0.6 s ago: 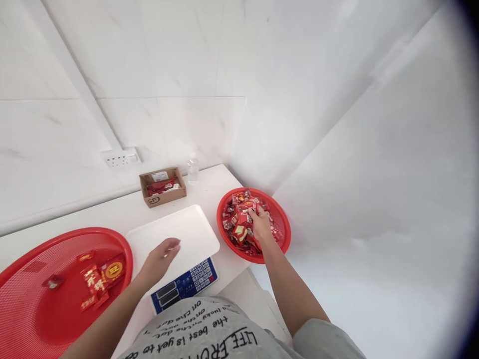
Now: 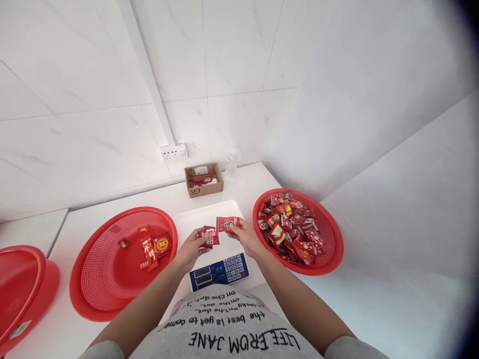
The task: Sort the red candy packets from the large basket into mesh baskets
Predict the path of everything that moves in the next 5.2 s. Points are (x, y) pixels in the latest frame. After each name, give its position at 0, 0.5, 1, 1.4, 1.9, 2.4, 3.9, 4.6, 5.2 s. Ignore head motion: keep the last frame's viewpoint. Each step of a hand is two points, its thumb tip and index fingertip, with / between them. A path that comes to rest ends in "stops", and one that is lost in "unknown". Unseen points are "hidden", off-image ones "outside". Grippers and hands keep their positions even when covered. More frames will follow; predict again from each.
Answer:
flat red candy packet: (227, 223) (222, 227) (222, 227) (221, 224) (233, 225) (288, 221) hidden hidden hidden
red and white candy packet: (209, 234) (210, 249) (193, 235) (203, 230) (200, 225) stops
red and white candy packet: (212, 239) (221, 253) (215, 245) (218, 237) stops
left hand: (210, 233)/(208, 229) (217, 250)/(213, 246) (195, 235)/(190, 225) (207, 232)/(205, 223) (216, 240)/(215, 227) (216, 239)/(216, 226) (219, 238)/(217, 222) (216, 254)/(217, 239) (215, 255)/(216, 241)
right hand: (229, 224)/(228, 219) (219, 244)/(221, 248) (224, 243)/(219, 234) (224, 240)/(220, 230) (239, 234)/(232, 225) (285, 227)/(286, 220) (288, 229)/(293, 223) (295, 227)/(295, 223) (287, 237)/(299, 227)

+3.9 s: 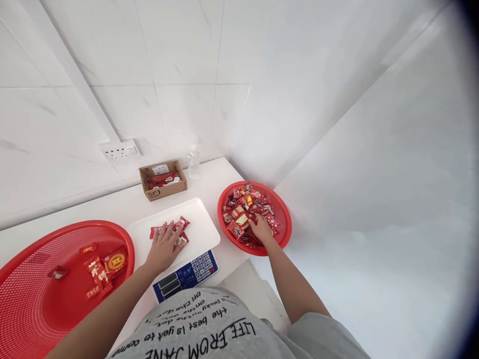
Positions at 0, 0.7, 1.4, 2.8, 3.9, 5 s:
left hand: (184, 242)/(181, 225) (182, 259)/(183, 244) (181, 261)/(182, 245) (185, 250)/(183, 233) (172, 253)/(168, 237) (175, 257)/(168, 242)
right hand: (250, 219)/(254, 213) (256, 216)/(255, 213) (250, 227)/(260, 216) (204, 241)/(199, 232) (259, 215)/(264, 207) (199, 228)/(195, 228)

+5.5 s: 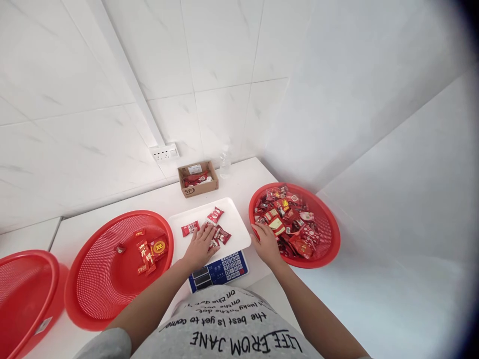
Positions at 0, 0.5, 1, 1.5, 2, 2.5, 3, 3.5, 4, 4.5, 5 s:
red and white candy packet: (190, 228) (188, 226) (201, 215) (201, 213) (199, 220) hidden hidden hidden hidden (198, 221) (196, 220)
left hand: (218, 246)/(217, 228) (212, 236)/(202, 220) (227, 233)/(221, 221) (224, 235)/(219, 216) (204, 221)/(203, 212) (220, 234)/(216, 215) (223, 230)/(217, 213) (223, 245)/(227, 226) (225, 231)/(220, 217) (228, 235)/(227, 220) (219, 246)/(224, 232)

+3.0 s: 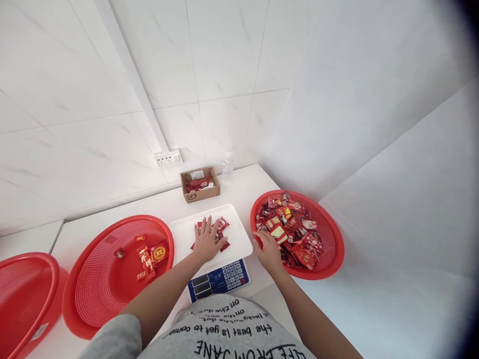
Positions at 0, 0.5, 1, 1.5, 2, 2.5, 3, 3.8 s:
red candy packet with white logo: (222, 224) (212, 224) (214, 224) (215, 225) (214, 227) (207, 224) (211, 226) (211, 226)
dark red candy packet: (224, 244) (227, 238) (227, 236) (224, 238) (218, 243) (212, 237) (215, 239) (215, 239)
left hand: (225, 237)/(218, 219) (224, 252)/(228, 233) (226, 238)/(221, 224) (229, 242)/(228, 226) (220, 253)/(226, 239) (217, 245)/(215, 231) (207, 244)/(208, 237) (215, 238)/(213, 227)

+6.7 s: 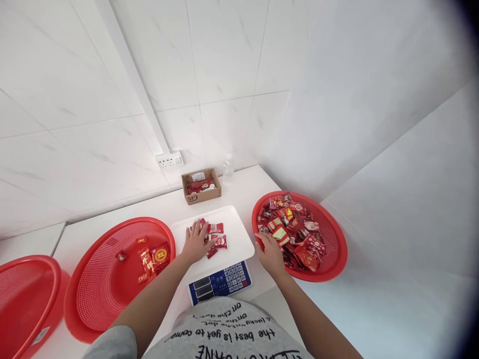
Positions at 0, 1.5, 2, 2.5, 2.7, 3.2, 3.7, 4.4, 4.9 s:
red mesh basket: (121, 278) hidden (44, 328) stops
red mesh basket: (25, 306) (25, 306) (59, 261) (125, 226) (124, 226) (134, 221) stops
slim dark red candy packet: (200, 238) (200, 238) (200, 238) (200, 238) (200, 238) (200, 238) (200, 239) (148, 227) (148, 227)

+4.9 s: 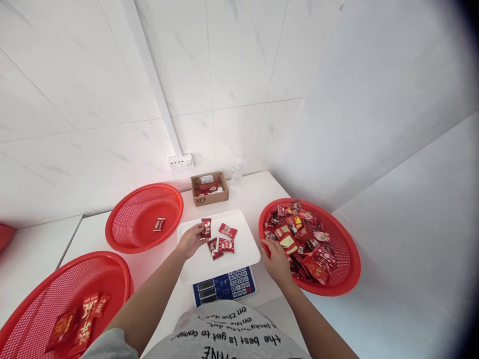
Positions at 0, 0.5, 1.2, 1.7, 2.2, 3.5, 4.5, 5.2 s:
red and white candy packet: (206, 227) (192, 230) (178, 213) stops
red and white candy packet: (215, 248) (215, 248) (208, 244) (154, 220) stops
dark red candy packet: (226, 244) (226, 244) (226, 244) (226, 244) (226, 243) hidden (151, 214) (151, 214)
left hand: (204, 228)/(208, 226) (189, 221)/(191, 226) (211, 251)/(214, 245) (177, 216)/(169, 207) (232, 249)/(233, 246) (185, 217)/(188, 211) (158, 249)/(161, 239) (237, 259)/(239, 254)
right hand: (264, 249)/(261, 241) (265, 249)/(261, 241) (265, 249)/(261, 240) (265, 249)/(261, 240) (265, 249)/(261, 241) (265, 249)/(261, 241) (277, 249)/(283, 233) (276, 238)/(272, 232)

